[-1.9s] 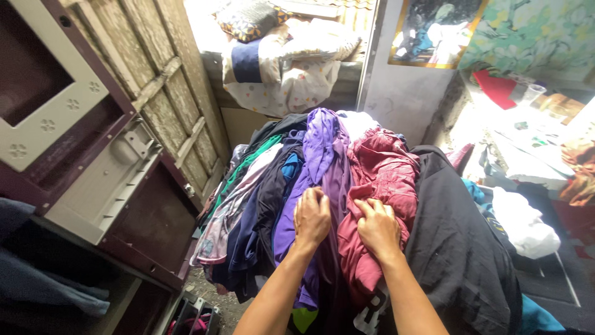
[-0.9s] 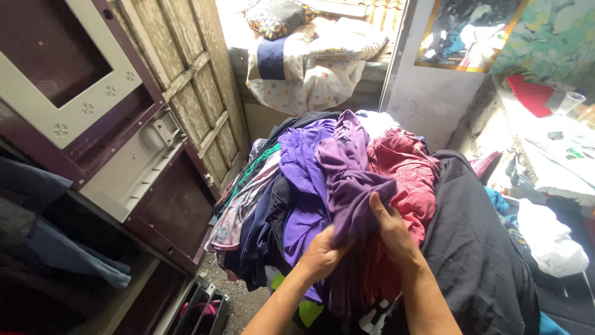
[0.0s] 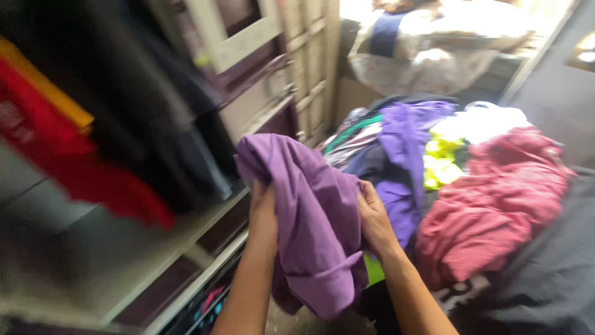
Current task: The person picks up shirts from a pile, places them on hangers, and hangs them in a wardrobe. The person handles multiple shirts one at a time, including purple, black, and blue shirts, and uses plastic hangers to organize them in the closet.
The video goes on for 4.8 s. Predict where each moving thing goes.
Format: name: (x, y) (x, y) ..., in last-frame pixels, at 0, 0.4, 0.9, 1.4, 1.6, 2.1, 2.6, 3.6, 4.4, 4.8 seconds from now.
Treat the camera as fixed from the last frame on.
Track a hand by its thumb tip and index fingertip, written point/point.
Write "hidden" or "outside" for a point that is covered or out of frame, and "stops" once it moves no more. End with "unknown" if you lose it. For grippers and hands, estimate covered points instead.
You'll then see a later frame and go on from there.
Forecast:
mauve printed t-shirt: (311, 219) (260, 293) (257, 299) (261, 305) (283, 298) (294, 294) (311, 296) (321, 291) (330, 300) (324, 280)
left hand: (273, 179)/(273, 164) (247, 244)/(261, 250) (193, 275)/(203, 265) (231, 268)/(223, 243) (253, 295)/(246, 259) (267, 257)/(272, 245) (295, 304)/(298, 289) (308, 286)/(304, 267) (292, 257)/(319, 269) (308, 271)/(327, 275)
right hand: (355, 192)/(346, 185) (267, 263)/(271, 257) (312, 250)/(310, 255) (303, 303)/(305, 295) (329, 253)/(330, 253) (304, 304)/(301, 256) (329, 239)/(326, 236) (337, 243)/(335, 228) (335, 301)/(321, 289) (362, 271)/(361, 268)

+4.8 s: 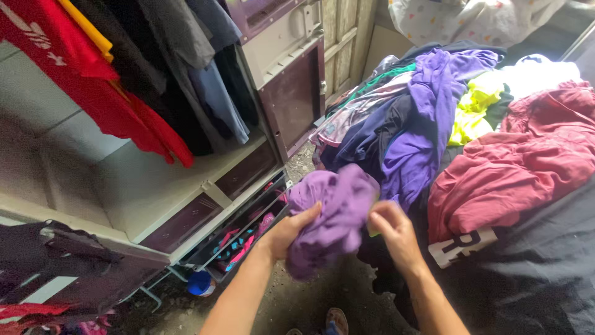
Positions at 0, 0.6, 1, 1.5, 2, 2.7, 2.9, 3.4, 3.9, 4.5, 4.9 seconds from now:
mauve printed t-shirt: (333, 216) (308, 254) (329, 239) (294, 216) (324, 198) (352, 228) (324, 243) (323, 206) (338, 188) (309, 224) (313, 231)
left hand: (318, 207)/(336, 214) (303, 225)/(317, 218) (308, 240)/(305, 212) (287, 188)/(282, 184) (310, 282)/(314, 240) (331, 211)/(334, 204) (329, 196)/(330, 197) (315, 228)/(313, 222) (314, 230)/(306, 225) (291, 190)/(302, 186) (302, 221)/(309, 218)
right hand: (371, 214)/(370, 212) (328, 197)/(293, 213) (328, 193)/(316, 183) (324, 197)/(317, 197) (368, 119)/(353, 129) (374, 173)/(372, 164) (325, 219)/(322, 203) (310, 177)/(303, 173) (354, 138)/(346, 134) (321, 215)/(319, 208) (328, 197)/(320, 194)

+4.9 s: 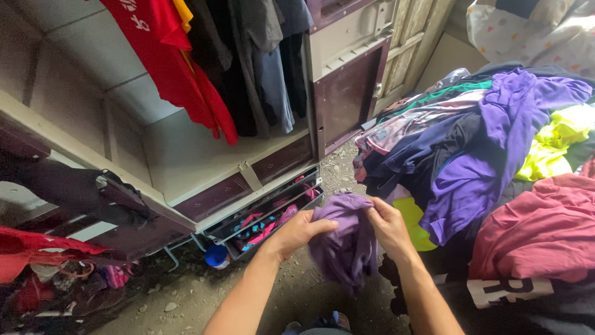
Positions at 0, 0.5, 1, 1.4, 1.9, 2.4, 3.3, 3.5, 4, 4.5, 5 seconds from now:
mauve printed t-shirt: (344, 237) (350, 244) (348, 238) (345, 227) (313, 220) (311, 251) (266, 196) (213, 166) (102, 140) (89, 137) (88, 128)
left hand: (338, 226)/(343, 224) (334, 210)/(349, 214) (347, 231)/(359, 222) (303, 218)/(304, 209) (319, 252)/(329, 251) (263, 246)/(245, 246) (194, 183)/(196, 178) (136, 143)/(137, 127) (11, 131)/outside outside outside
right hand: (365, 206)/(356, 201) (367, 209)/(371, 196) (342, 236)/(331, 231) (402, 208)/(389, 204) (339, 230)/(326, 199) (356, 205)/(342, 195) (304, 149)/(295, 144) (217, 74)/(220, 71) outside outside outside

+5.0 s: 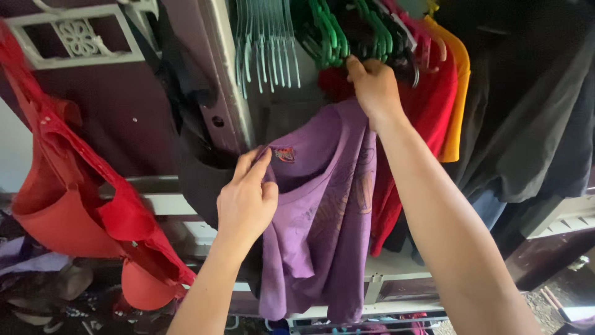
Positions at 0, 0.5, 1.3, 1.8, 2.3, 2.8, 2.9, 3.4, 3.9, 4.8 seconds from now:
mauve printed t-shirt: (321, 209) (320, 207) (319, 212) outside outside outside outside outside outside outside
green plastic hanger: (358, 42) (340, 17) (350, 43) outside outside outside outside outside outside outside
left hand: (266, 182)/(270, 152) (267, 177)/(271, 143) (270, 187)/(276, 162) (403, 284)/(421, 265) outside outside outside outside outside outside
right hand: (352, 59)/(352, 77) (315, 47)/(338, 21) (378, 76)/(387, 75) outside unknown

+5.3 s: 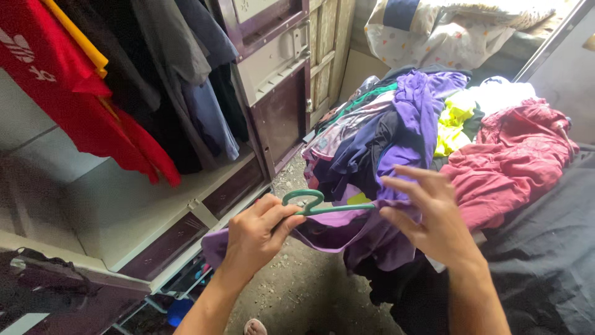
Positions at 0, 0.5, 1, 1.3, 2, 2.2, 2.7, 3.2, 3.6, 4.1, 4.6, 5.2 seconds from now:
mauve printed t-shirt: (349, 237) (335, 210) (332, 221) (353, 226) (318, 244) (299, 254) (303, 205) (254, 116) (135, 42) (90, 17) (175, 63) (175, 63)
green plastic hanger: (311, 209) (365, 164) (332, 181) (320, 195) (227, 200) (251, 200) (256, 115) outside outside outside outside hidden
left hand: (304, 218)/(299, 208) (242, 196)/(229, 176) (263, 199)/(252, 171) (300, 207)/(291, 201) (205, 206)/(201, 201) (222, 205)/(215, 201) (207, 129)/(191, 103) (133, 29)/(119, 15) (98, 60)/(48, 45) (112, 97)/(69, 70) (203, 120)/(183, 95) (360, 171)/(357, 137)
right hand: (383, 213)/(384, 184) (424, 188)/(421, 179) (403, 195)/(402, 180) (395, 198)/(397, 177) (431, 199)/(424, 192) (380, 221)/(370, 199) (375, 152)/(378, 137) (274, 30)/(283, 16) outside outside (176, 47)/(188, 33) (377, 146)/(379, 145)

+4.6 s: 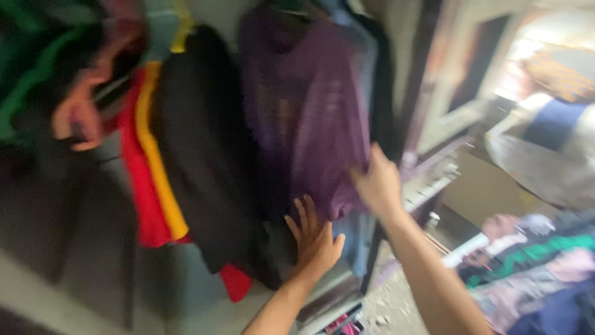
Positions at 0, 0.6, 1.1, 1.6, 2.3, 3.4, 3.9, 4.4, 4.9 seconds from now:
left hand: (343, 238)/(328, 204) outside outside outside outside outside outside outside outside
right hand: (350, 165)/(365, 152) outside outside outside outside outside outside outside outside

